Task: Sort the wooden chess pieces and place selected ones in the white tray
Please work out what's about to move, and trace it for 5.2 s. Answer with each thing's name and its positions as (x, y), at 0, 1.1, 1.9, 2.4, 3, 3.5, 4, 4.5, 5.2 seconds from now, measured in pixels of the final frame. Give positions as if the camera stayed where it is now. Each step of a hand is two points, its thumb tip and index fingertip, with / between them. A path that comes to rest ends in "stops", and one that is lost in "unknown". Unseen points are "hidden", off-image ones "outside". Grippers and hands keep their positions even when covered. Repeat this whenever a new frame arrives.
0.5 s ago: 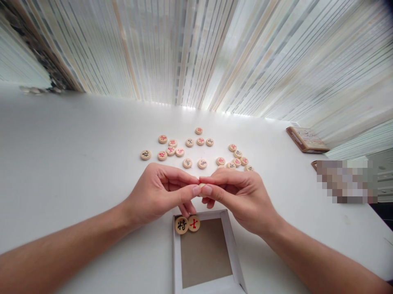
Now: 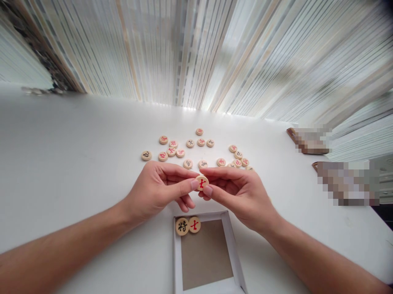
wooden chess piece with red 士 character: (202, 183) (202, 177) (201, 180) (203, 180) (204, 192) (205, 191) (208, 188) (207, 191) (203, 188)
left hand: (204, 183)/(204, 180) (202, 181)/(208, 176) (208, 190)/(209, 172) (204, 179)/(208, 190) (209, 201)/(218, 189) (207, 198)/(218, 186) (204, 194)/(217, 180) (207, 203)/(220, 186) (197, 191)/(205, 192)
right hand: (201, 195)/(201, 172) (206, 186)/(202, 178) (203, 185)/(202, 170) (201, 188)/(199, 180) (198, 197)/(209, 196) (200, 191)/(208, 197) (196, 202)/(207, 191) (196, 199)/(209, 198) (199, 198)/(199, 182)

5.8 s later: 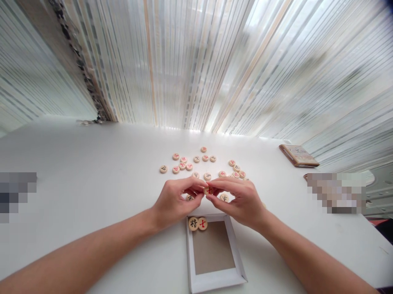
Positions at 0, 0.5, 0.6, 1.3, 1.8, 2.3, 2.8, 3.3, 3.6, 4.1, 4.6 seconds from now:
wooden chess piece with red 士 character: (208, 191) (215, 207) (212, 214) (205, 224) stops
wooden chess piece with black character: hidden hidden hidden (240, 190) (240, 190) (240, 190) (241, 190) (237, 187) (235, 200) stops
left hand: (203, 196)/(209, 189) (198, 188)/(202, 183) (198, 187)/(202, 183) (199, 187)/(204, 183) (198, 186)/(203, 183) (197, 174)/(200, 174) (213, 159)/(220, 159) (229, 193)/(239, 198) (225, 189)/(234, 195) (230, 194)/(238, 201) (220, 183)/(228, 189)
right hand: (209, 196)/(204, 189) (215, 210)/(212, 206) (214, 217)/(210, 212) (208, 228)/(202, 223) (210, 223)/(207, 213) (242, 174)/(242, 176) (238, 191)/(246, 196) (235, 183)/(246, 193) (239, 180)/(249, 191) (244, 200)/(243, 204) (243, 202)/(245, 201)

